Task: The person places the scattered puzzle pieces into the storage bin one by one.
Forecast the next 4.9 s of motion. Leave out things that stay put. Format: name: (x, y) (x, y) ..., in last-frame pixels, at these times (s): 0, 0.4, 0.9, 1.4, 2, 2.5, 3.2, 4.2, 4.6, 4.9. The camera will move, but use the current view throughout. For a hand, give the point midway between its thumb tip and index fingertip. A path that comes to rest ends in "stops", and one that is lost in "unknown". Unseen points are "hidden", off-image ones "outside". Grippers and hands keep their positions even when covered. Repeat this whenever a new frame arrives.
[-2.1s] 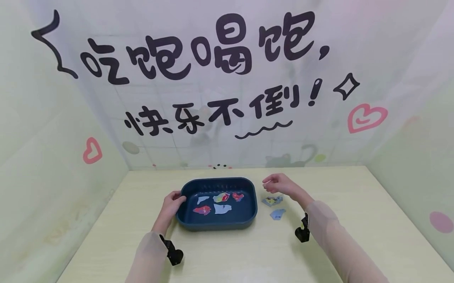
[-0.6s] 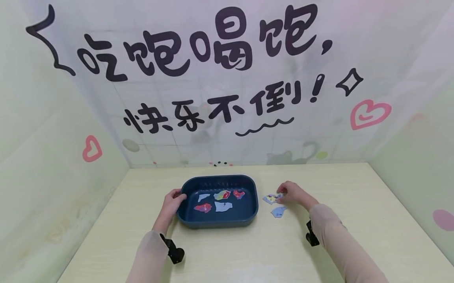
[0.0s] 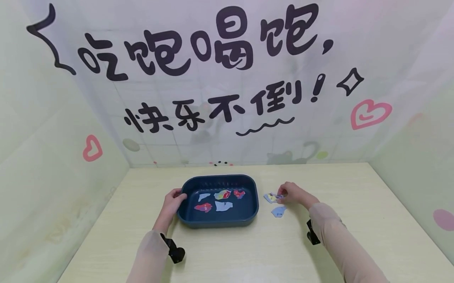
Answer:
blue and yellow puzzle piece: (274, 197) (275, 196) (275, 195) (275, 194) (270, 185) (264, 182) (249, 182) (222, 193) (215, 204) (212, 209)
right hand: (270, 199) (270, 198) (271, 197) (273, 196) (266, 186) (260, 183) (246, 183) (219, 192) (214, 201) (211, 207)

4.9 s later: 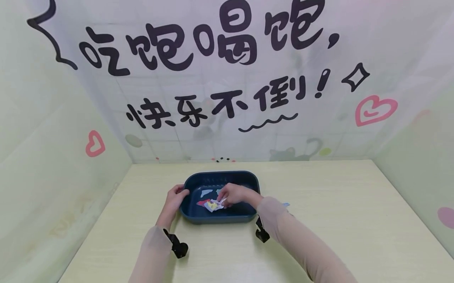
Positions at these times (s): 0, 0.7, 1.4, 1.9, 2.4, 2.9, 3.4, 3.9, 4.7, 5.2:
right hand: (213, 203) (212, 209) (213, 203) (215, 202) (224, 199) (233, 192) (246, 189) (262, 190) (274, 203) (275, 207)

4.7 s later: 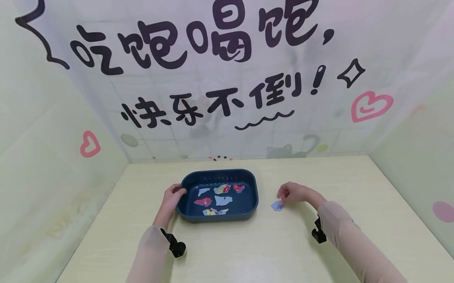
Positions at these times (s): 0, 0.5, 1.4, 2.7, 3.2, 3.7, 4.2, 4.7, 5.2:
light blue puzzle piece: (277, 205) (278, 206) (277, 205) (261, 184) (243, 189) (241, 191) (239, 195) (237, 208) (239, 209)
right hand: (272, 200) (272, 205) (274, 202) (256, 182) (239, 185) (236, 188) (235, 191) (233, 202) (234, 203)

